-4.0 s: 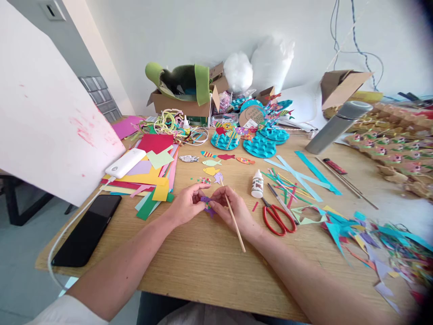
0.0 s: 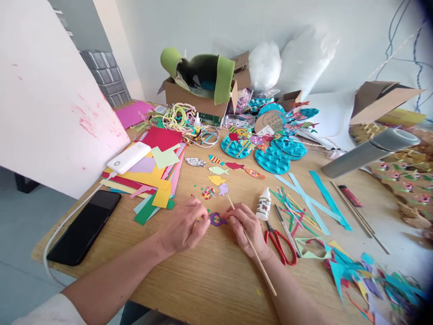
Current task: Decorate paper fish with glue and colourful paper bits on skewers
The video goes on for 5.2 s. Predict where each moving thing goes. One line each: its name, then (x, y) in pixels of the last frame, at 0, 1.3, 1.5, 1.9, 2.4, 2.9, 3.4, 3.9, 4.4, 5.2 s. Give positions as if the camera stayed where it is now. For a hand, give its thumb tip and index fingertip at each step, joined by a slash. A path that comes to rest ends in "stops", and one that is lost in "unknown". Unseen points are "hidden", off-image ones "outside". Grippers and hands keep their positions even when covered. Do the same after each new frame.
wooden skewer: (250, 242) (240, 223) (241, 222) (248, 221) (239, 229) (236, 225) (238, 223) (242, 222) (240, 224) (246, 192)
decorated dark purple paper fish: (216, 218) (215, 218) (215, 218) (216, 217) (216, 218) (217, 218) (218, 216) (219, 218) (221, 217) (232, 185)
left hand: (207, 218)/(207, 225) (214, 229)/(208, 234) (213, 227)/(208, 233) (213, 228)/(208, 233) (214, 229)/(208, 232) (216, 235)/(209, 237) (215, 232)/(210, 233) (215, 232)/(213, 233) (217, 234)/(216, 235) (213, 224)/(211, 225)
right hand: (232, 217)/(223, 221) (229, 220)/(220, 214) (230, 221)/(222, 217) (235, 217)/(226, 210) (231, 207)/(227, 207) (228, 211)/(225, 206) (229, 210)/(226, 205) (230, 209)/(226, 203) (224, 214)/(222, 205) (236, 183)/(233, 181)

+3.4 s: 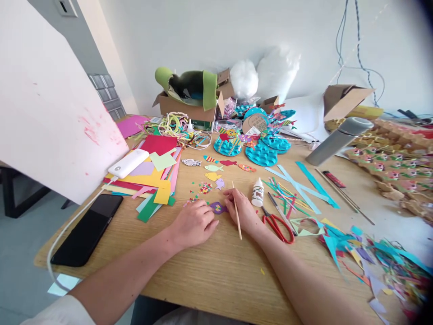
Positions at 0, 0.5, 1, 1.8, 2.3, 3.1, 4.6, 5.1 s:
wooden skewer: (237, 211) (240, 209) (238, 212) (241, 183) (245, 172) (260, 192) (238, 222) (239, 228)
decorated dark purple paper fish: (217, 208) (218, 209) (220, 209) (228, 179) (233, 168) stops
left hand: (216, 220)/(212, 223) (215, 219)/(214, 222) (218, 220)/(217, 223) (213, 211)/(212, 213) (213, 211)/(211, 213) (209, 205)/(207, 211) (198, 189)/(195, 204) (195, 195)/(191, 210)
right hand: (227, 200)/(224, 196) (227, 198)/(224, 194) (223, 204)/(220, 196) (231, 176)/(228, 174) (241, 164)/(235, 165) (248, 174)/(244, 174) (232, 208)/(224, 203) (232, 210)/(226, 205)

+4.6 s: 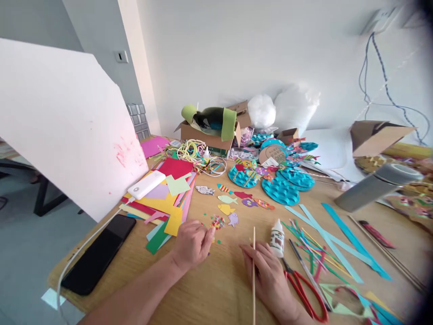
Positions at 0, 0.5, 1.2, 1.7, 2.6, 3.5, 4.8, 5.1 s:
wooden skewer: (254, 277) (255, 285) (244, 265) (246, 260) (244, 269) (246, 273) (246, 286) (242, 277)
lavender paper fish: (233, 219) (233, 219) (233, 219) (241, 240) (234, 245) (235, 257) (235, 261) (235, 261)
yellow paper fish: (226, 209) (226, 209) (226, 209) (226, 209) (226, 209) (226, 209) (236, 229) (236, 236)
left hand: (211, 228)/(207, 243) (208, 237)/(201, 250) (206, 231)/(201, 249) (206, 226)/(203, 247) (207, 226)/(205, 247) (204, 220)/(206, 237) (207, 222)/(209, 233) (208, 224)/(212, 234)
right hand: (246, 255)/(238, 249) (247, 258)/(240, 251) (233, 247)/(232, 239) (237, 244)/(236, 236) (245, 254)/(233, 245) (239, 250)/(233, 246) (240, 259)/(231, 252) (239, 256)/(234, 250)

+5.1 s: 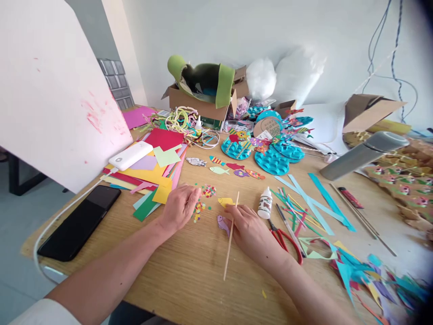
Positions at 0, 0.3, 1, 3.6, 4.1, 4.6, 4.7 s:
wooden skewer: (231, 237) (236, 236) (263, 207) (268, 214) (268, 211) stops
white glue bottle: (265, 204) (265, 204) (265, 202) (251, 192) stops
left hand: (198, 189)/(202, 200) (223, 225)/(225, 217) (222, 229)/(223, 218) unknown
right hand: (229, 219)/(224, 214) (232, 214)/(228, 215) (253, 204)/(261, 192) (252, 188)/(249, 192) stops

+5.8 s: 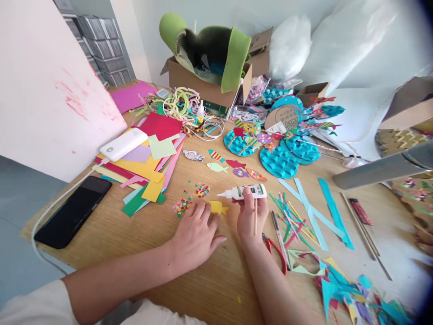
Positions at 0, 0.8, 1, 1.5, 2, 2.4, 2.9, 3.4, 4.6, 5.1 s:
wooden skewer: (256, 215) (246, 213) (247, 214) (244, 213) (242, 212) (240, 213) (239, 213) (239, 213) stops
white glue bottle: (246, 192) (242, 196) (243, 196) (239, 198) (236, 198) (235, 198) (235, 199) (236, 199) (236, 198) (239, 199)
left hand: (226, 237)/(218, 216) (222, 229)/(223, 212) (222, 228)/(222, 213) stops
right hand: (247, 187)/(245, 191) (234, 195)/(241, 197) (235, 195)/(242, 198) (230, 198)/(237, 198) (226, 199)/(235, 199) (224, 200)/(232, 198) (224, 200)/(231, 198) (225, 200)/(233, 198) (226, 199)/(234, 197) (228, 199)/(236, 196)

